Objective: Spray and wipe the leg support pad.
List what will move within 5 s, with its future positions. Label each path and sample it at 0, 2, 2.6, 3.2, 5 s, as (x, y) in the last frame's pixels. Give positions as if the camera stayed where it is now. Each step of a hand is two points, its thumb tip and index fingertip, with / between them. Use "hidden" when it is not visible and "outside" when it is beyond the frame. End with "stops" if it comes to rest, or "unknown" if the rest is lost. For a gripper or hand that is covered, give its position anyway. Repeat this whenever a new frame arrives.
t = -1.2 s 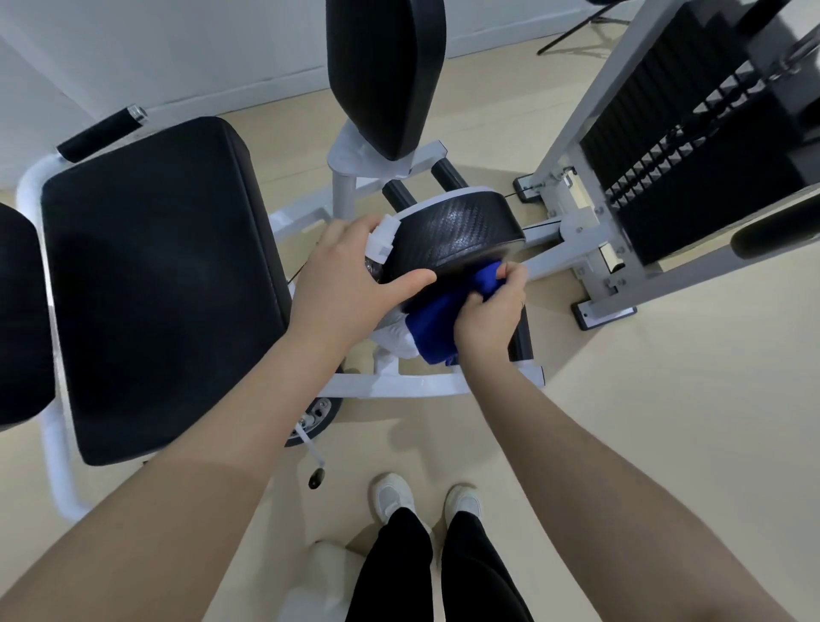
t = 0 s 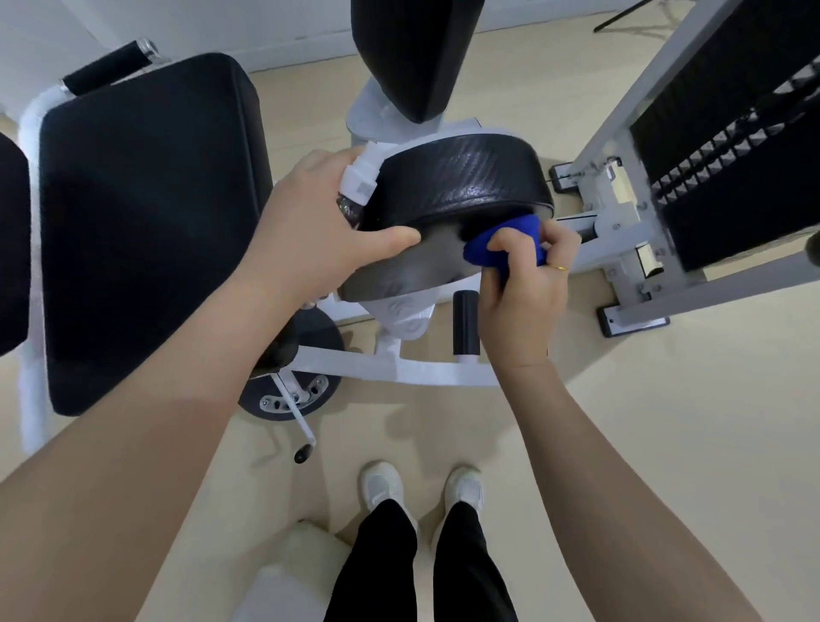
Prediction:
blue cloth: (502, 244) (425, 247) (470, 249) (512, 250) hidden
small clear spray bottle: (355, 192) (338, 208) (341, 198) (334, 207) (320, 247)
black rounded leg support pad: (446, 212) (469, 221) (462, 207) (443, 219) (433, 220)
left hand: (417, 224)/(383, 197) (396, 210)/(405, 175) (402, 199)/(409, 150) (394, 202)/(399, 151) (373, 226)/(367, 177)
right hand: (494, 263)/(484, 235) (397, 250)/(411, 260) unknown

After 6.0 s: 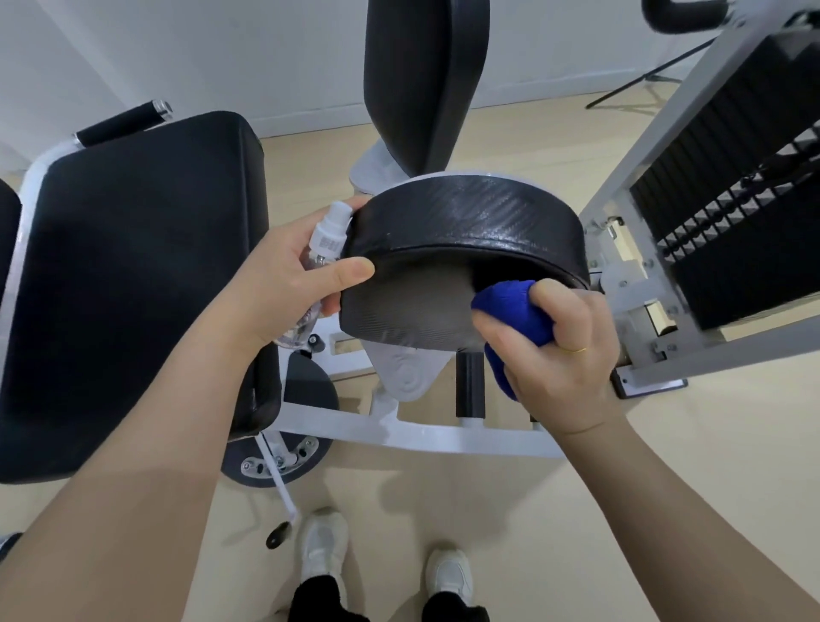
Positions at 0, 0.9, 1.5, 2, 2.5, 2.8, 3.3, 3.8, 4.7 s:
blue cloth: (510, 314) (379, 315) (367, 301) (397, 311) (476, 339) (520, 377) (455, 350) (417, 322) (623, 363)
small clear spray bottle: (318, 267) (284, 250) (302, 265) (316, 262) (351, 235) (349, 232) (349, 234) (347, 230) (431, 224)
black rounded leg support pad: (461, 257) (439, 254) (445, 261) (457, 265) (483, 267) (484, 266) (481, 269) (473, 258) (511, 294)
left hand: (369, 256)/(375, 195) (324, 230)/(369, 210) (346, 248)/(371, 212) (367, 270)/(382, 207) (412, 261)/(429, 206) (410, 260)/(419, 206) (405, 259)/(409, 230) (400, 261)/(411, 211) (473, 239)/(476, 206)
right hand: (489, 297)/(507, 301) (391, 308)/(356, 308) (372, 295)/(359, 300) (398, 308)/(394, 309) (453, 345)/(442, 358) (476, 376)/(474, 394) (391, 355)/(392, 359) (362, 332)/(372, 343) (634, 293)/(599, 225)

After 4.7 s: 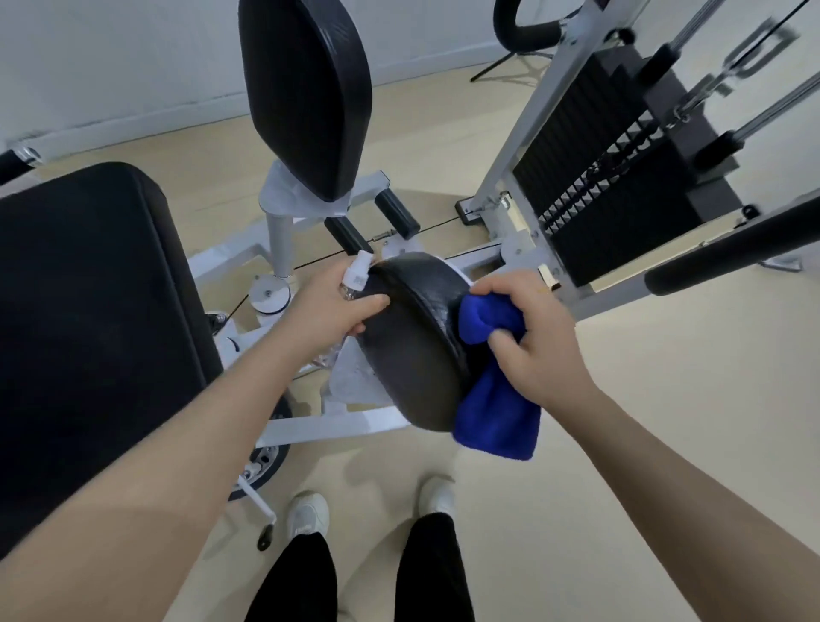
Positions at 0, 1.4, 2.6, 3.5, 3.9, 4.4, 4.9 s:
blue cloth: (493, 382) (506, 325) (431, 326) (471, 317) (528, 343) (541, 414) (451, 263)
small clear spray bottle: (351, 285) (408, 324) (429, 306) (409, 324) (363, 327) (375, 337) (376, 312)
black rounded leg support pad: (419, 337) (454, 383) (474, 353) (457, 379) (463, 392) (457, 390) (435, 332)
left hand: (386, 294)/(384, 263) (469, 302)/(445, 309) (478, 297)/(460, 275) (454, 302)/(437, 284) (403, 299)/(398, 281) (414, 333)/(417, 317) (408, 336)/(413, 254)
right hand: (496, 332)/(469, 289) (446, 277)/(433, 269) (404, 316)/(397, 315) (419, 294)/(417, 289) (455, 315)/(451, 310) (471, 363)/(461, 356) (444, 265)/(434, 247)

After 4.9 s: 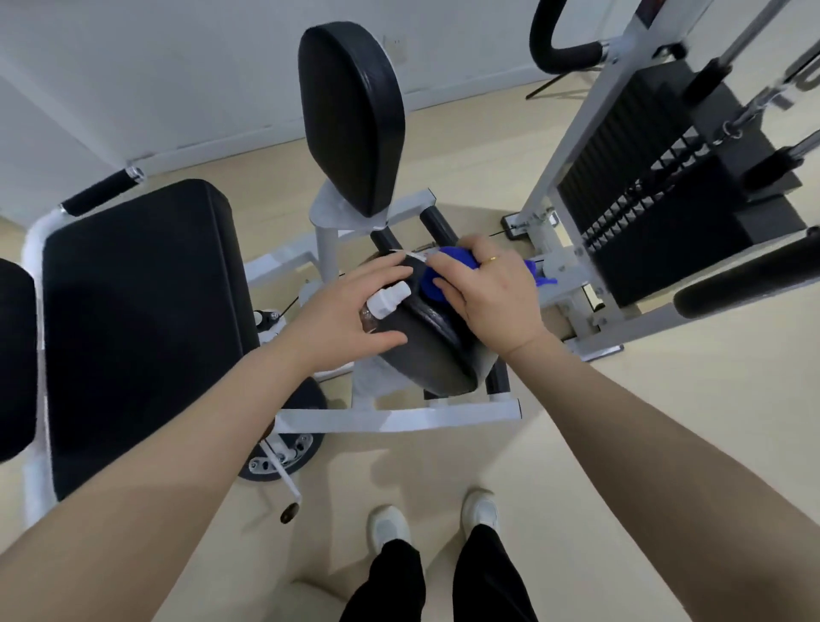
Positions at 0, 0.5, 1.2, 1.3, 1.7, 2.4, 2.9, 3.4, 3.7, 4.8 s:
blue cloth: (448, 269) (467, 282) (443, 318) (463, 344) (467, 346) (453, 327) (442, 387) (455, 388) (437, 411) (501, 383)
small clear spray bottle: (377, 309) (352, 301) (334, 306) (336, 303) (366, 295) (431, 282) (466, 297) (443, 346) (447, 362) (425, 373)
black rounded leg support pad: (429, 331) (408, 312) (387, 308) (398, 308) (413, 303) (380, 309) (416, 304) (432, 314) (446, 329) (443, 351)
left hand: (405, 333)/(414, 260) (383, 327)/(362, 266) (372, 321)/(354, 259) (375, 320)/(357, 258) (395, 318)/(377, 270) (409, 301)/(413, 267) (457, 309)/(459, 270) (456, 350)/(450, 301) (468, 369)/(467, 310) (456, 389)/(412, 305)
right hand: (440, 271)/(434, 255) (461, 276)/(470, 266) (440, 267)/(442, 258) (472, 286)/(474, 283) (473, 291)/(480, 289) (449, 272)/(442, 272) (459, 333)/(456, 335) (464, 333)/(462, 336) (478, 360)/(472, 366) (484, 382)/(494, 368)

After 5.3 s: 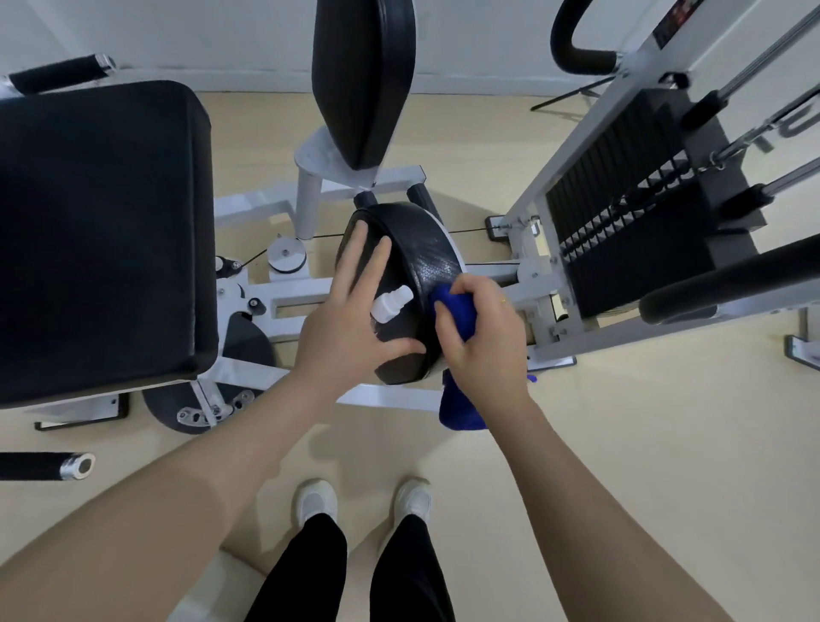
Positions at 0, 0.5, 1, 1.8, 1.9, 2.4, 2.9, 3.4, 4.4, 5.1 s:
blue cloth: (455, 340) (440, 263) (427, 299) (383, 282) (386, 263) (364, 301) (348, 314) (353, 305) (345, 297) (294, 352)
small clear spray bottle: (386, 308) (389, 281) (346, 257) (265, 273) (266, 267) (259, 273) (261, 252) (258, 265) (259, 274) (251, 269)
black rounded leg support pad: (404, 289) (398, 277) (375, 251) (326, 246) (324, 243) (327, 246) (330, 240) (329, 244) (331, 249) (320, 253)
left hand: (425, 347)/(388, 233) (429, 330)/(399, 211) (369, 258)/(353, 217) (318, 290)/(280, 239) (323, 284)/(283, 240) (318, 289)/(287, 242) (320, 272)/(298, 218) (317, 277)/(291, 226) (317, 282)/(285, 262) (311, 278)/(286, 264)
right hand: (438, 301)/(446, 291) (421, 246)/(426, 234) (429, 257)/(438, 248) (430, 230)/(421, 231) (432, 210)/(428, 211) (405, 258)/(405, 260) (386, 281)/(387, 281) (395, 261)/(401, 258) (378, 266)/(393, 263) (335, 313)/(341, 316)

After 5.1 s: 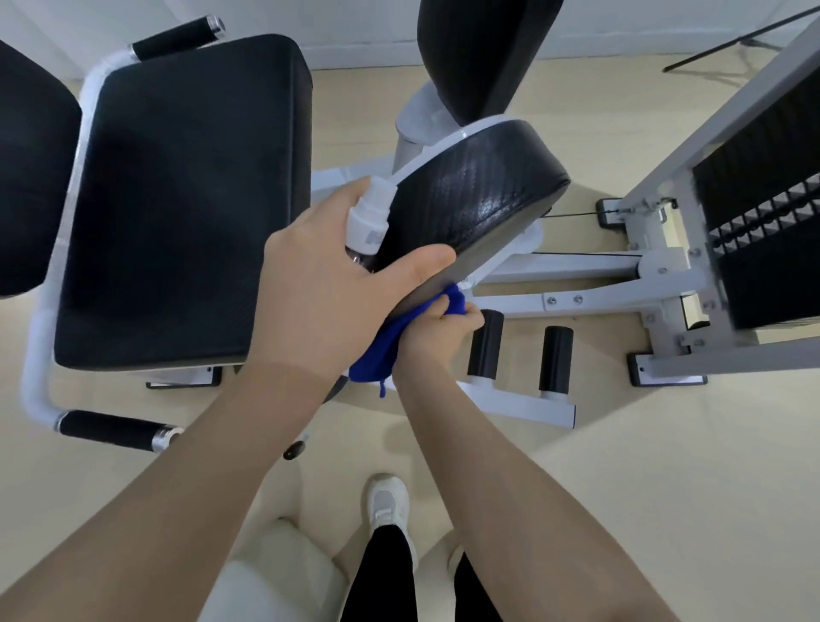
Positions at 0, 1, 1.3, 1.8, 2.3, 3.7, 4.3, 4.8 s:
blue cloth: (391, 341) (459, 297) (582, 223) (681, 340) (664, 341) (538, 270) (533, 148) (465, 75)
small clear spray bottle: (366, 228) (372, 241) (399, 213) (502, 251) (549, 258) (486, 263) (452, 51) (425, 28)
black rounded leg support pad: (461, 208) (463, 205) (468, 217) (542, 287) (475, 376) (493, 420) (541, 372) (541, 372)
left hand: (445, 244)/(411, 223) (447, 244)/(387, 195) (463, 265)/(434, 163) (562, 199)/(546, 245) (611, 310)/(562, 290) (549, 260)/(546, 251) (468, 71)/outside (431, 29)/outside
right hand: (442, 299)/(448, 302) (505, 254)/(509, 257) (602, 139)/(619, 120) (645, 258)/(632, 229) (608, 281)/(621, 260) (526, 274)/(520, 278) (502, 87)/(501, 95) (458, 23)/(465, 21)

